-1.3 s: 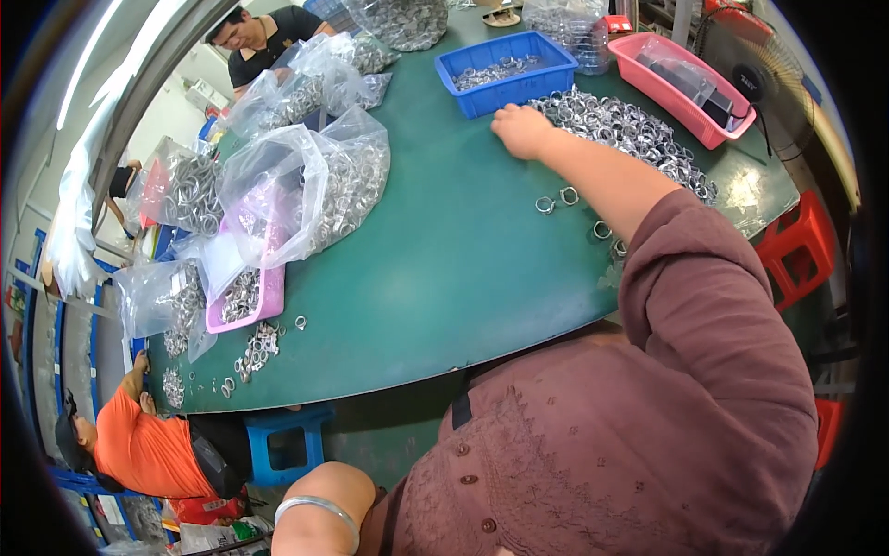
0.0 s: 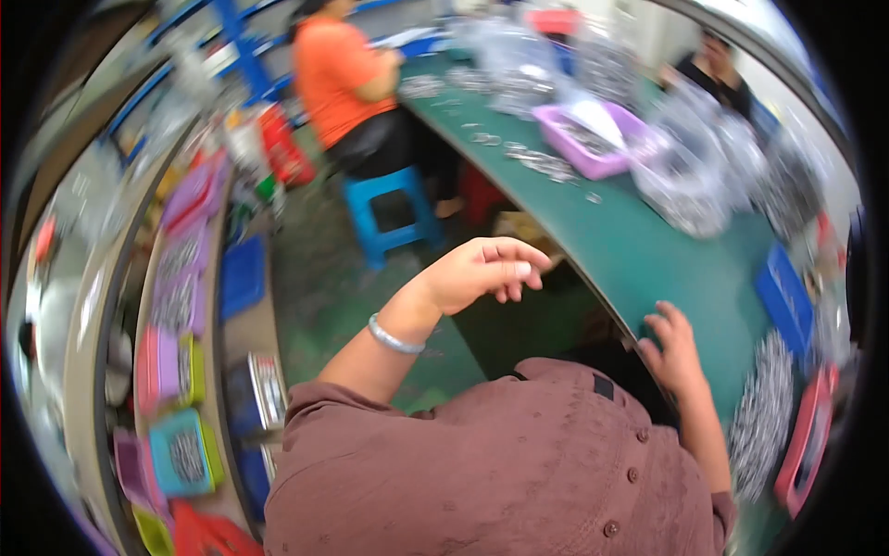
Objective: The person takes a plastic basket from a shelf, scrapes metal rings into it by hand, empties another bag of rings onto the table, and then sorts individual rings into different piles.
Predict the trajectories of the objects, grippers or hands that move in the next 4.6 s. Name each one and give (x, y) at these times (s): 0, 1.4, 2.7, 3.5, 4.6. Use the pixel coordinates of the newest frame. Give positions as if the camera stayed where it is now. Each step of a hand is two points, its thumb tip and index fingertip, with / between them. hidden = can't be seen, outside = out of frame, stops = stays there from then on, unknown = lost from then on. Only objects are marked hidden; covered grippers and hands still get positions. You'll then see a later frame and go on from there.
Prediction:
purple plastic basket: (136, 470) hidden (654, 455) (657, 526) (651, 513)
pile of metal rings: (761, 414) (761, 414) (761, 414) (760, 424) (743, 405)
right hand: (647, 346)/(654, 320) (610, 298)/(579, 261) (659, 531)/(667, 535) (766, 452)/(778, 442) (780, 390)/(784, 388)

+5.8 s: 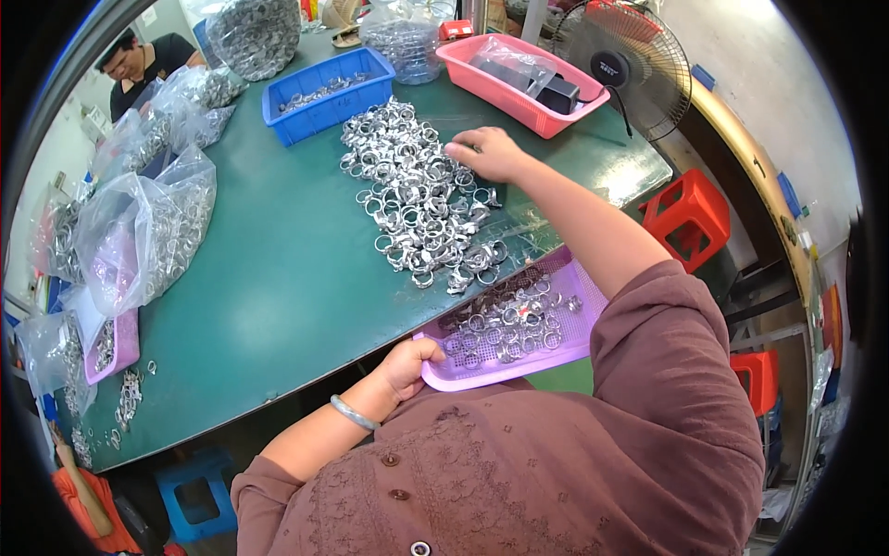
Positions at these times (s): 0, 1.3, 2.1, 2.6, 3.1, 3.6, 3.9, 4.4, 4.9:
purple plastic basket: (511, 327) (496, 333) (493, 341) (506, 328) (498, 334) (500, 329) (503, 323) (481, 343) (497, 333)
pile of metal rings: (417, 192) (459, 292) (448, 243) (468, 280) (474, 329) (482, 330) (482, 329) (466, 333) (474, 329)
left hand: (439, 355)/(449, 349) (425, 360)/(440, 347) (437, 372)/(449, 359) (433, 362)/(446, 354) (429, 362)/(443, 348) (430, 360)/(439, 353) (427, 365)/(436, 359) (435, 373)/(452, 369) (431, 365)/(440, 359)
right hand: (441, 158)/(452, 142) (429, 295)/(417, 265) (364, 130)/(372, 109) (420, 192)/(419, 184) (501, 314)/(489, 286) (478, 258)/(472, 241) (492, 247)/(488, 232) (332, 145)/(342, 126) (402, 221)/(401, 203)

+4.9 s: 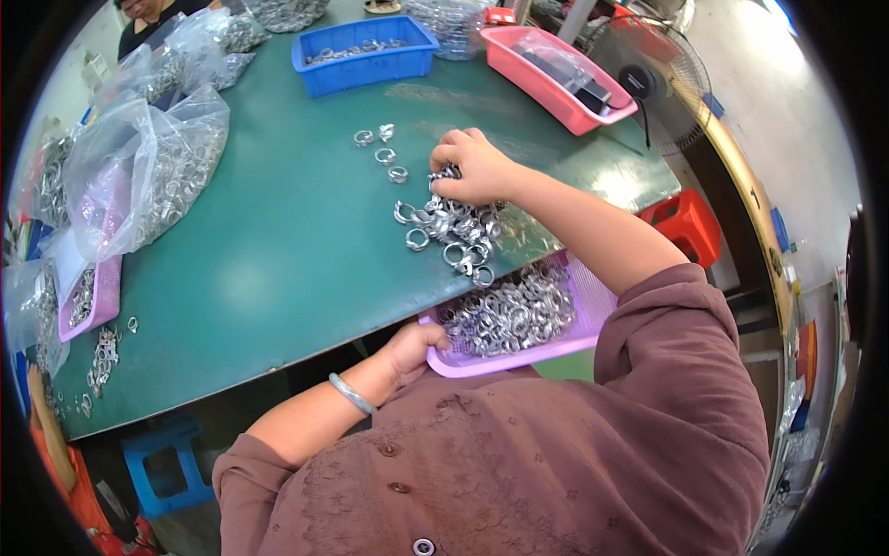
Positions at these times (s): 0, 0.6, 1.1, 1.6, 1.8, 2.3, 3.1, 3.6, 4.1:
purple plastic basket: (517, 317) (518, 315) (507, 319) (523, 314) (514, 316) (515, 318) (624, 343) (571, 206) (525, 142)
pile of metal rings: (507, 309) (506, 314) (501, 315) (513, 316) (508, 315) (510, 323) (614, 355) (559, 216) (518, 150)
left hand: (447, 343)/(455, 338) (439, 342)/(449, 336) (442, 343)/(449, 338) (441, 343)/(449, 335) (441, 341)/(445, 337) (443, 342)/(449, 337) (543, 377)/(562, 366) (457, 190)/(464, 194) (420, 84)/(385, 79)
right hand: (437, 190)/(436, 172) (488, 246)/(483, 222) (359, 233)/(369, 203) (505, 229)/(501, 205) (510, 241)/(510, 226) (467, 280)/(456, 265) (689, 368)/(679, 344) (647, 255)/(634, 238) (590, 225)/(601, 233)

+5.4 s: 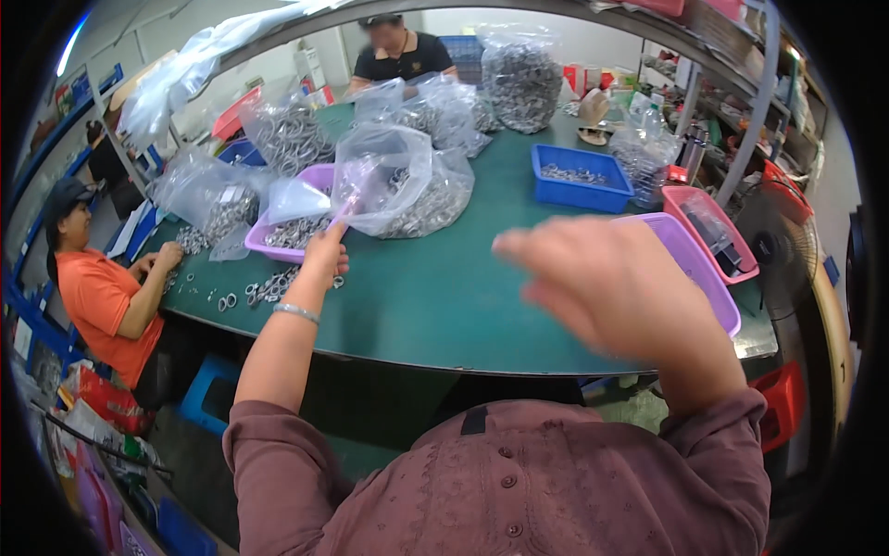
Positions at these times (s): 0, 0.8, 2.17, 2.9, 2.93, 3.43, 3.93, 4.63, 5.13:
large clear plastic bag: (400, 183) (426, 204) (505, 180) (531, 182) (527, 182) (523, 160) (534, 160) (577, 172) (565, 165)
small clear plastic bag: hidden (426, 143) (426, 143) (426, 143) (426, 143) (405, 180) (393, 201) (489, 199) (449, 208)
pile of metal rings: (421, 202) (433, 207) (498, 199) (522, 217) (518, 218) (519, 219) (525, 218) (545, 229) (537, 221)
left hand: (345, 221)/(340, 232) (407, 267)/(413, 263) (477, 158)/(477, 167) (486, 110)/(485, 111) (480, 107)/(480, 109) (478, 80)/(479, 80) (376, 156)/(342, 148) (493, 165)/(493, 164) (417, 160)/(408, 136)
right hand: (531, 296)/(513, 257) (448, 158)/(457, 166) (559, 121)/(542, 127) (595, 77)/(584, 67) (590, 73)/(578, 62) (607, 68)/(599, 56) (622, 60)/(613, 52) (682, 60)/(682, 61) (665, 62)/(660, 61)

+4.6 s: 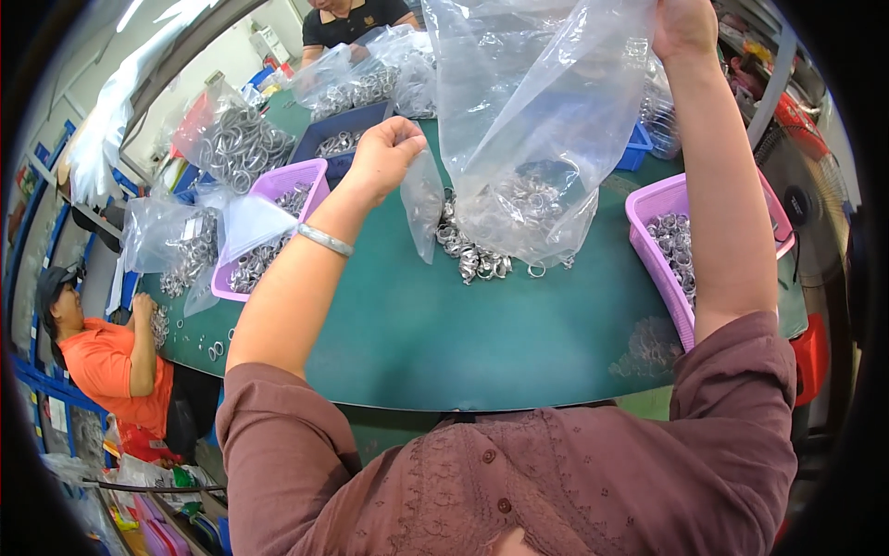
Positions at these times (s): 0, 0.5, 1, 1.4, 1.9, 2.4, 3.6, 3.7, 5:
large clear plastic bag: (535, 125) (523, 122) (507, 121) (505, 129) (470, 154) (455, 52) (251, 165) (253, 189) (253, 189)
small clear plastic bag: (422, 202) (379, 219) (347, 223) (377, 202) hidden hidden hidden hidden hidden
pile of metal rings: (507, 222) (492, 222) (476, 219) (471, 219) (455, 246) (455, 246) (443, 234) (449, 236) (461, 237)
left hand: (423, 141)/(423, 140) (330, 163)/(310, 137) (392, 246)/(384, 246) (366, 166)/(370, 167) (393, 97)/(375, 70) (481, 125)/(439, 59) (272, 179)/(285, 195) (350, 197)/(348, 194) (463, 322)/(465, 301)
right hand: outside outside outside outside outside (230, 30)/(213, 30) (430, 214)/(429, 188) (433, 222)/(430, 198) (523, 314)/(505, 289)

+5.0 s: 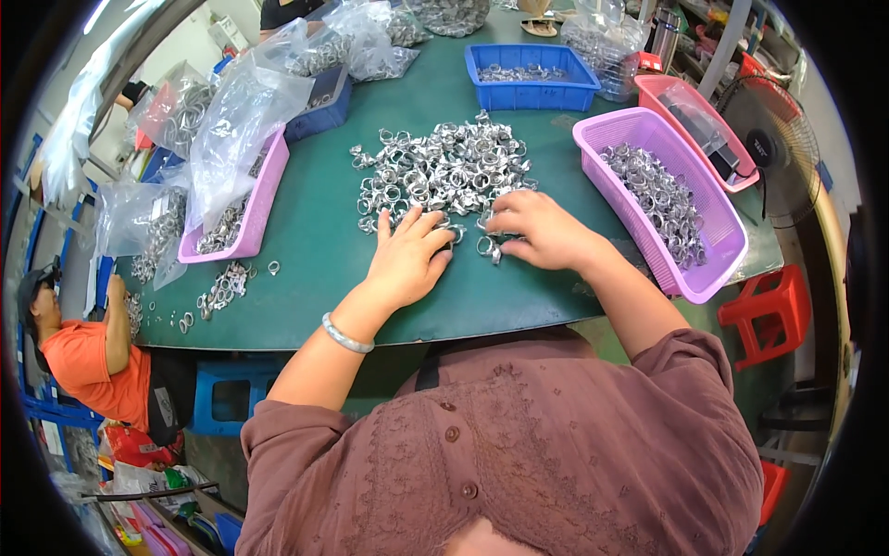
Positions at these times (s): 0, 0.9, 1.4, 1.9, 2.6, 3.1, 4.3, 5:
silver metal ring: hidden hidden (474, 246) (489, 257) (520, 277) (512, 275) stops
silver metal ring: hidden hidden (524, 245) (531, 284) (543, 303) stops
left hand: (445, 256)/(447, 236) (429, 224)/(430, 183) (467, 282)/(473, 260) (455, 292)/(458, 273) (506, 301)/(510, 269) (465, 274)/(465, 253) (493, 274)/(492, 265) (490, 224)/(492, 210)
right hand: (505, 250)/(487, 224) (533, 199)/(517, 179) (536, 270)/(529, 252) (518, 262)/(512, 240) (517, 237)/(506, 216) (504, 237)/(506, 228) (530, 229)/(524, 219) (534, 242)/(530, 224)

